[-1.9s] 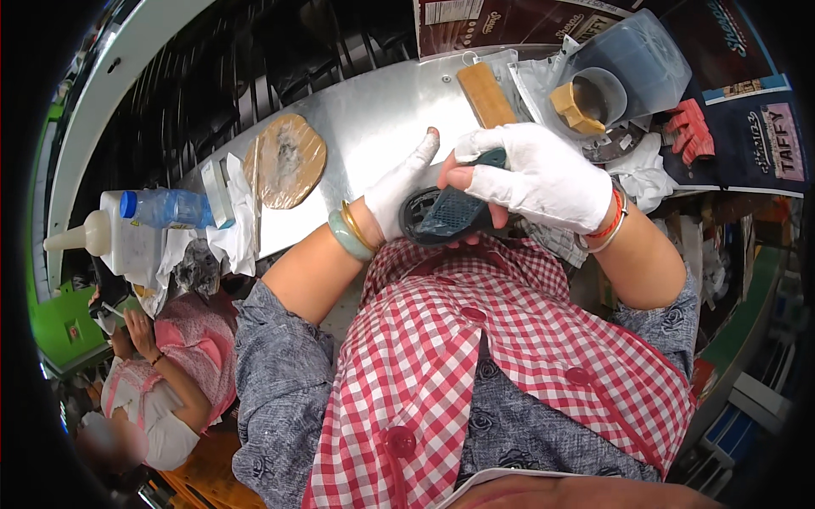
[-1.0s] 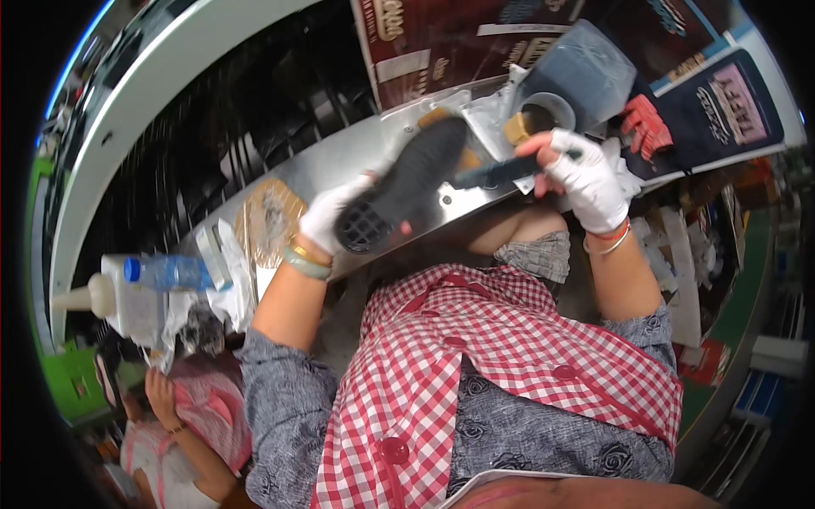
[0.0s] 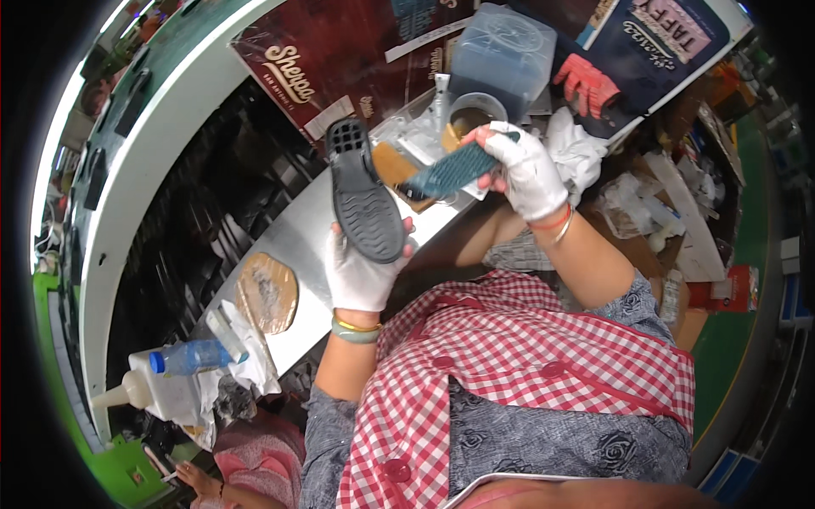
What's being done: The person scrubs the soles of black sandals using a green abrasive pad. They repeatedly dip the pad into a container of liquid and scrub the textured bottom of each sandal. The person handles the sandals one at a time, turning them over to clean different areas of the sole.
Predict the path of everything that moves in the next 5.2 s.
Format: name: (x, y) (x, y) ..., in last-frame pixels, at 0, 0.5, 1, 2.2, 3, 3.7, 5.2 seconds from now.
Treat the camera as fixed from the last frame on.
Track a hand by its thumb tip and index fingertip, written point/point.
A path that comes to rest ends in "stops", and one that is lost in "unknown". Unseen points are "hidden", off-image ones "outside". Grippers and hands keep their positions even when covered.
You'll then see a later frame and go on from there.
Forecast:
green textured scrubbing pad: (456, 169) (408, 204) (410, 165) (416, 227) (353, 276) (326, 269) (417, 181)
black sandal sole: (362, 191) (370, 190) (376, 194) (382, 201) (367, 272) (343, 273) (353, 230)
left hand: (329, 226)/(371, 201) (337, 230)/(389, 195) (351, 245)/(392, 204) (334, 241)/(395, 210) (326, 250)/(370, 252) (310, 250)/(340, 274) (307, 266)/(364, 241)
right hand: (486, 133)/(470, 144) (432, 170)/(416, 178) (434, 136)/(418, 141) (427, 197)/(416, 209) (342, 261)/(345, 268) (313, 260)/(318, 264) (448, 149)/(426, 157)

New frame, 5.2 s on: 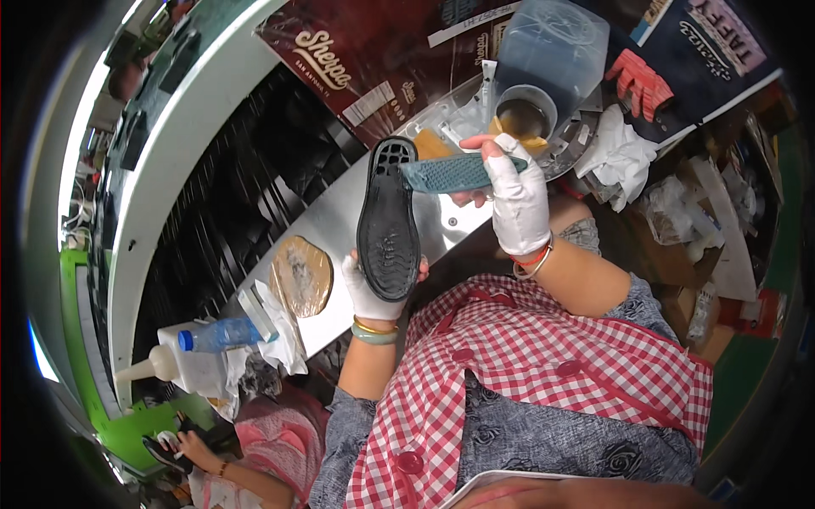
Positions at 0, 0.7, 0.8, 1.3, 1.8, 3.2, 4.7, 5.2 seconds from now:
green textured scrubbing pad: (455, 174) (444, 191) (498, 140) (518, 145) (491, 167) (477, 175) (448, 169) (395, 186)
black sandal sole: (388, 219) (401, 221) (382, 210) outside stops
left hand: (340, 252)/(399, 229) (359, 253)/(410, 230) (335, 252)/(391, 217) outside outside (426, 444)/(465, 458) (385, 234)/(375, 213) (391, 236)/(387, 223)
right hand: (487, 144)/(464, 150) (474, 160)/(456, 168) (558, 134)/(528, 127) (564, 148)/(545, 139) (533, 158)/(514, 152) (512, 165)/(497, 162) (466, 183)/(462, 167) (422, 216)/(410, 195)

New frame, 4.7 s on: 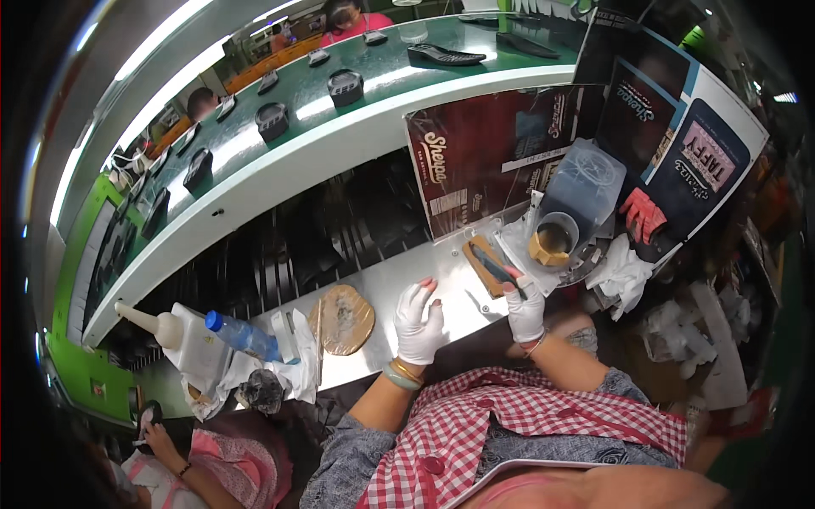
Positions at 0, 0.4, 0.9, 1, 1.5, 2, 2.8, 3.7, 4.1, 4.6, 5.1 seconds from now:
green textured scrubbing pad: (495, 268) (449, 272) (446, 278) (440, 279) (441, 273) (441, 273) stops
left hand: (440, 303)/(438, 284) (431, 314)/(430, 302) (438, 317)/(436, 307) (439, 319)/(437, 311) (450, 319)/(448, 313) stops
right hand: (507, 281)/(506, 269) (463, 302)/(459, 282) (447, 310)/(438, 301) (446, 312)/(437, 302) (446, 312)/(437, 298) stops

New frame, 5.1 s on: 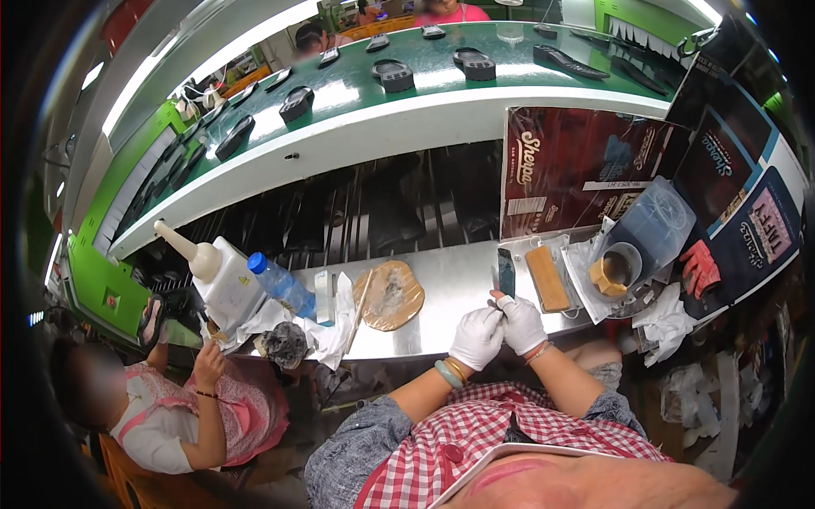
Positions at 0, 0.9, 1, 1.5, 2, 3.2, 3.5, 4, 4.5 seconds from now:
green textured scrubbing pad: (506, 274) (510, 270) (516, 270) (516, 272) (510, 276) (518, 274) (526, 271) stops
black sandal sole: (474, 64) (474, 64) (474, 64) (487, 61) (408, 61) (401, 61) (470, 269) (475, 294) (470, 293)
black sandal sole: (393, 75) (393, 75) (393, 75) (393, 75) (411, 68) (405, 63) (471, 274) (476, 298) (471, 297)
left hand: (499, 326)/(501, 314) (516, 118)/(511, 100) (522, 72)/(494, 51) (479, 61)/(463, 62) (421, 77)/(397, 67) (407, 124)/(378, 86) (461, 326)/(451, 289) (477, 331)/(469, 304) (470, 332)/(465, 309)
right hand: (497, 311)/(493, 296) (503, 307)/(499, 290) (503, 308)/(499, 290) (501, 312)/(498, 292) (501, 315)/(497, 295) (509, 308)/(505, 291) stops

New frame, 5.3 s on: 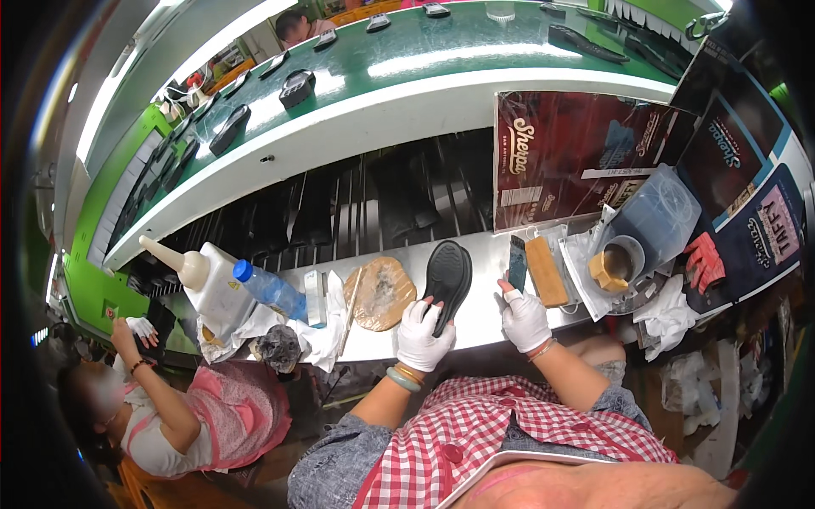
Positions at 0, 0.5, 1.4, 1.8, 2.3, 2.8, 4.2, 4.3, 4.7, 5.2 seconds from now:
left hand: (449, 323)/(441, 306) (449, 322)/(442, 306) (548, 437)/(621, 421) (536, 345)/(566, 323) (557, 368)/(568, 354) (556, 369)/(567, 355) (551, 371)/(568, 353) (551, 371)/(567, 353) (551, 370)/(568, 353) (500, 329)/(507, 313)

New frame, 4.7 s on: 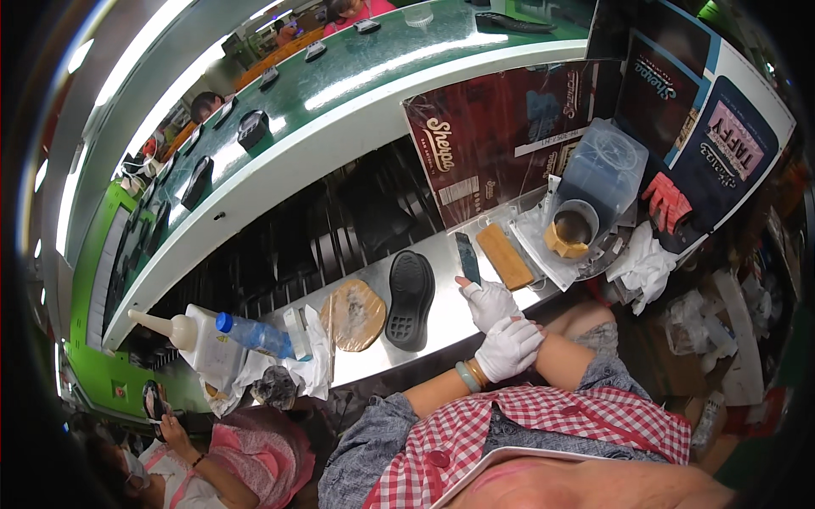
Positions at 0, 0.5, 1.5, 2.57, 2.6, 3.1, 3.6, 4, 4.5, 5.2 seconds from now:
green textured scrubbing pad: (467, 258) (469, 259) (600, 214) (585, 241) (578, 243) (504, 275) (494, 302) (491, 317) (485, 318) (479, 323)
black sandal sole: (409, 300) (409, 300) (424, 288) (466, 284) (465, 282) (476, 284) (470, 269) (479, 272) (496, 304) (496, 342)
left hand: (534, 350)/(545, 329) (467, 323)/(469, 306) (418, 306)/(406, 278) (435, 293)/(461, 281) (433, 291)/(461, 281) (422, 291)/(473, 282) (419, 281)/(464, 265) (423, 278)/(471, 264) (441, 270)/(498, 279) (457, 272)/(498, 297)
right hand: (468, 295)/(459, 279) (476, 301)/(461, 280) (610, 206)/(605, 203) (610, 223)/(600, 227) (606, 226)/(595, 230) (523, 255)/(514, 258) (508, 285)/(502, 287) (506, 306)/(503, 303) (489, 300)/(485, 307) (476, 306)/(475, 313)

